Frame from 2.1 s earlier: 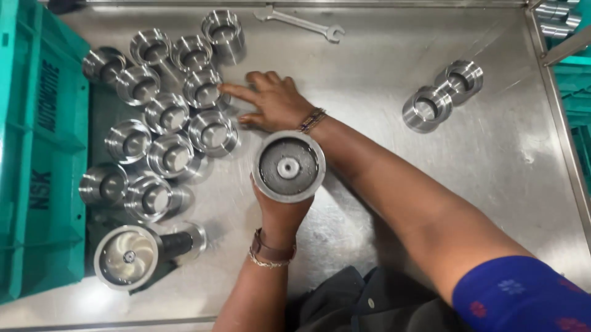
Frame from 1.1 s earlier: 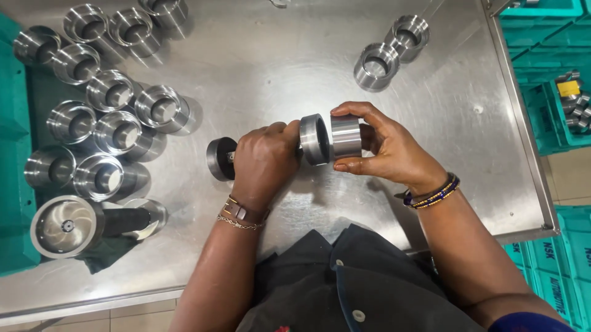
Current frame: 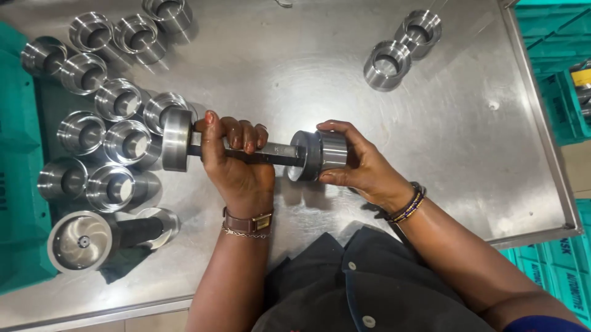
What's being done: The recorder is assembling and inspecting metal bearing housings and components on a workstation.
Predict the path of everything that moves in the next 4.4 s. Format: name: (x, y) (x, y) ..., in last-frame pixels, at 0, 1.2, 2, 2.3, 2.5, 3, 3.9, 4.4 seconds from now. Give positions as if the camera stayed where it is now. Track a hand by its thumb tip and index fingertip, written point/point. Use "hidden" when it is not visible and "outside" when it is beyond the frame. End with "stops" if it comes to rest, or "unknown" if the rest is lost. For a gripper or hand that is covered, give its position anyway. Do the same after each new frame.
double-ended plug gauge: (244, 149) (236, 144) (249, 139) (266, 152) (275, 153) (277, 156) (237, 154) (241, 156)
steel bearing housing ring: (331, 154) (360, 41) (408, 5) stops
steel bearing housing ring: (166, 9) (166, 9) (256, 59) (347, 132) (363, 139) (349, 152) (340, 157) (330, 155)
left hand: (210, 116)/(218, 130) (242, 113)/(241, 123) (276, 134)/(264, 120) (304, 146)/(294, 127) (315, 149)/(304, 131) (308, 153)/(309, 141) (199, 122)/(215, 136) (202, 126)/(215, 142)
right hand: (324, 180)/(319, 128) (336, 62)/(342, 28) (267, 101)/(271, 69) (338, 153)/(336, 111) (355, 167)/(350, 125) (343, 185)/(334, 125) (333, 182)/(327, 124) (321, 180)/(325, 120)

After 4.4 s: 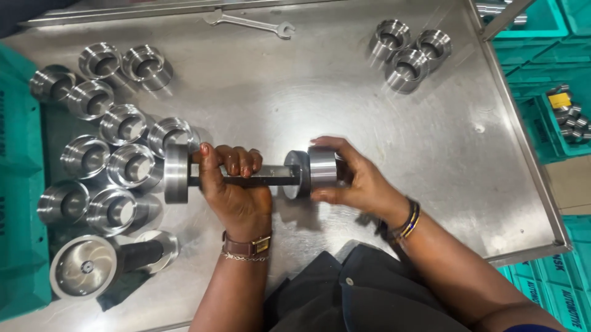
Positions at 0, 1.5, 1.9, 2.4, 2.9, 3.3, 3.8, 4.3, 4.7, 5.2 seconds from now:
double-ended plug gauge: (240, 174) (268, 164) (269, 166) (267, 167) (234, 172) (232, 175) (234, 172) (226, 201) (265, 174) (274, 177)
steel bearing housing ring: (323, 172) (374, 66) stops
steel bearing housing ring: (172, 136) (355, 160) (335, 149) (320, 153) (326, 166) (321, 173) (368, 108) (375, 102) stops
steel bearing housing ring: (123, 125) (123, 125) (123, 125) (123, 125) (123, 125) (123, 125) (123, 125) (123, 125) (314, 129) (376, 169)
left hand: (203, 148)/(215, 163) (296, 159)/(296, 147) (294, 157)/(294, 154) (294, 159)/(296, 155) (197, 144)/(208, 154) (194, 148)/(209, 162) (243, 145)/(243, 147) (268, 152)/(260, 153) (286, 166)/(274, 155) (303, 169)/(304, 158)
right hand: (315, 196)/(317, 140) (349, 186)/(345, 142) (333, 182)/(325, 129) (315, 184)/(315, 136) (325, 190)/(318, 143) (310, 206)/(307, 149) (347, 131)/(366, 88) (173, 173)/(137, 138) (316, 168)/(318, 137) (359, 187)/(357, 141)

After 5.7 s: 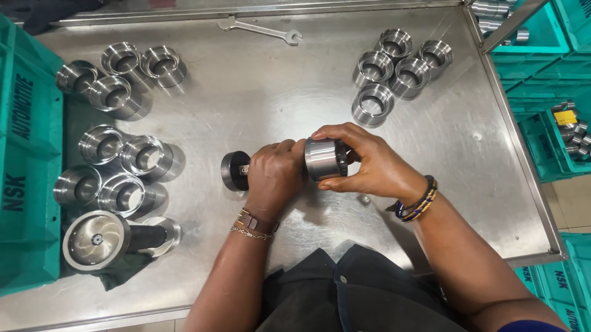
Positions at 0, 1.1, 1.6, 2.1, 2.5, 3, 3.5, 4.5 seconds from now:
double-ended plug gauge: (272, 166) (241, 170) (243, 166) (245, 165) (241, 164) (241, 165) (254, 163) (274, 178)
steel bearing housing ring: (394, 44) (394, 44) (394, 44) (394, 44) (396, 39) (406, 32) stops
steel bearing housing ring: (373, 69) (373, 69) (373, 69) (373, 69) (374, 64) (382, 49) stops
steel bearing housing ring: (372, 104) (372, 104) (372, 104) (372, 104) (374, 103) (379, 80) stops
steel bearing housing ring: (327, 159) (320, 172) (398, 153) (411, 120) stops
steel bearing housing ring: (162, 64) (162, 64) (162, 64) (162, 64) (162, 64) (162, 64) (280, 112) (336, 175)
left hand: (301, 163)/(302, 154) (207, 142)/(219, 156) (223, 137)/(227, 150) (233, 136)/(230, 145) (237, 139)/(234, 146) (261, 140)/(259, 155) (277, 157)/(264, 146) (308, 174)/(306, 164)
right hand: (324, 189)/(316, 137) (313, 205)/(311, 151) (382, 178)/(396, 127) (392, 113)/(410, 68) (375, 88)/(386, 65) (226, 101)/(214, 53) (286, 144)/(289, 125) (329, 207)/(322, 151)

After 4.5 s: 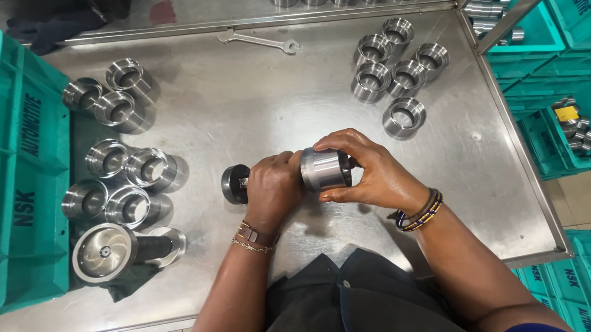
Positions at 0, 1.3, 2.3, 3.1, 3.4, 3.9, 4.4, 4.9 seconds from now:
double-ended plug gauge: (271, 178) (241, 178) (241, 200) (265, 168) (255, 173) (261, 184) (259, 186) (268, 186)
steel bearing housing ring: (329, 171) (323, 182) (368, 123) stops
steel bearing housing ring: (149, 169) (149, 169) (149, 169) (361, 161) (347, 151) (310, 181) (304, 187) (310, 188)
left hand: (304, 173)/(302, 163) (202, 153)/(222, 169) (292, 172)/(290, 167) (297, 169)/(283, 144) (276, 165)/(274, 146) (292, 176)/(288, 170) (296, 179)/(290, 172) (304, 180)/(297, 171)
right hand: (325, 204)/(316, 150) (310, 215)/(310, 160) (204, 189)/(167, 164) (358, 164)/(348, 146) (347, 167)/(343, 134) (319, 206)/(310, 154) (310, 210)/(304, 159) (321, 211)/(313, 160)

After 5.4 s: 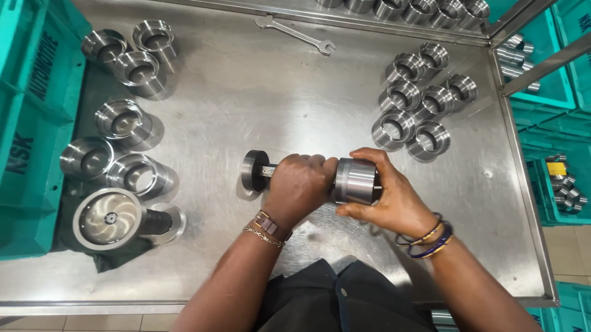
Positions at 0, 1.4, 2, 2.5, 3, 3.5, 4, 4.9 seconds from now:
double-ended plug gauge: (295, 175) (294, 174) (274, 169) (274, 170) (263, 169) (264, 179) (270, 178) (298, 178)
steel bearing housing ring: (406, 69) (406, 69) (406, 69) (406, 69) (403, 58) (411, 39) stops
steel bearing housing ring: (400, 97) (400, 97) (400, 97) (400, 97) (395, 85) (392, 64) stops
steel bearing housing ring: (393, 129) (393, 129) (393, 129) (393, 129) (398, 115) (410, 92) stops
steel bearing housing ring: (360, 182) (357, 180) (348, 188) (366, 177) (398, 148) (414, 127) stops
steel bearing housing ring: (153, 38) (153, 38) (153, 38) (153, 38) (153, 38) (153, 38) (242, 85) (382, 186)
steel bearing housing ring: (138, 71) (138, 71) (138, 71) (138, 71) (138, 71) (138, 71) (210, 109) (252, 128)
left hand: (332, 182)/(327, 172) (328, 173)/(328, 166) (245, 133)/(257, 154) (253, 139)/(258, 155) (277, 151)/(279, 153) (297, 171)/(288, 154) (300, 172)/(291, 156) (327, 183)/(328, 171)
right hand: (343, 217)/(355, 156) (345, 209)/(357, 156) (337, 218)/(340, 164) (352, 201)/(367, 153) (370, 151)/(380, 125) (184, 108)/(169, 69) (236, 145)/(225, 107) (372, 212)/(370, 167)

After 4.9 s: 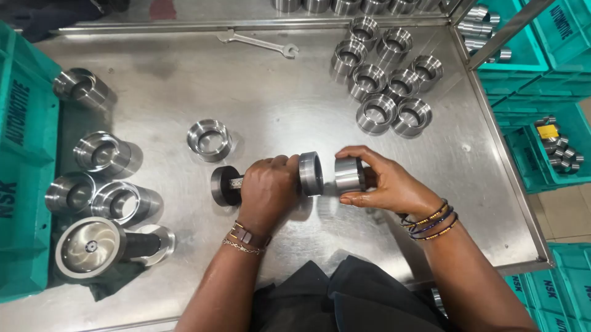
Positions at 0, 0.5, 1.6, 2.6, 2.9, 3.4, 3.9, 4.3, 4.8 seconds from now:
double-ended plug gauge: (268, 180) (266, 181) (244, 180) (238, 185) (258, 176) (268, 182) (264, 183) (267, 183) (233, 181)
steel bearing housing ring: (349, 175) (325, 175) (323, 187) (343, 98) stops
steel bearing housing ring: (210, 139) (210, 139) (210, 139) (221, 139) (340, 158) (350, 173) (317, 178) (313, 181) (315, 185)
left hand: (297, 181)/(295, 169) (297, 177)/(297, 172) (212, 153)/(225, 169) (265, 172)/(259, 167) (289, 167)/(279, 156) (301, 180)/(295, 168) (303, 182)/(298, 169) (304, 179)/(298, 171) (201, 153)/(212, 167)
right hand: (342, 202)/(335, 159) (320, 204)/(316, 154) (312, 219)/(311, 165) (245, 164)/(233, 144) (333, 193)/(344, 159) (345, 201)/(340, 156) (318, 212)/(314, 159) (313, 213)/(315, 158) (314, 212)/(310, 162)

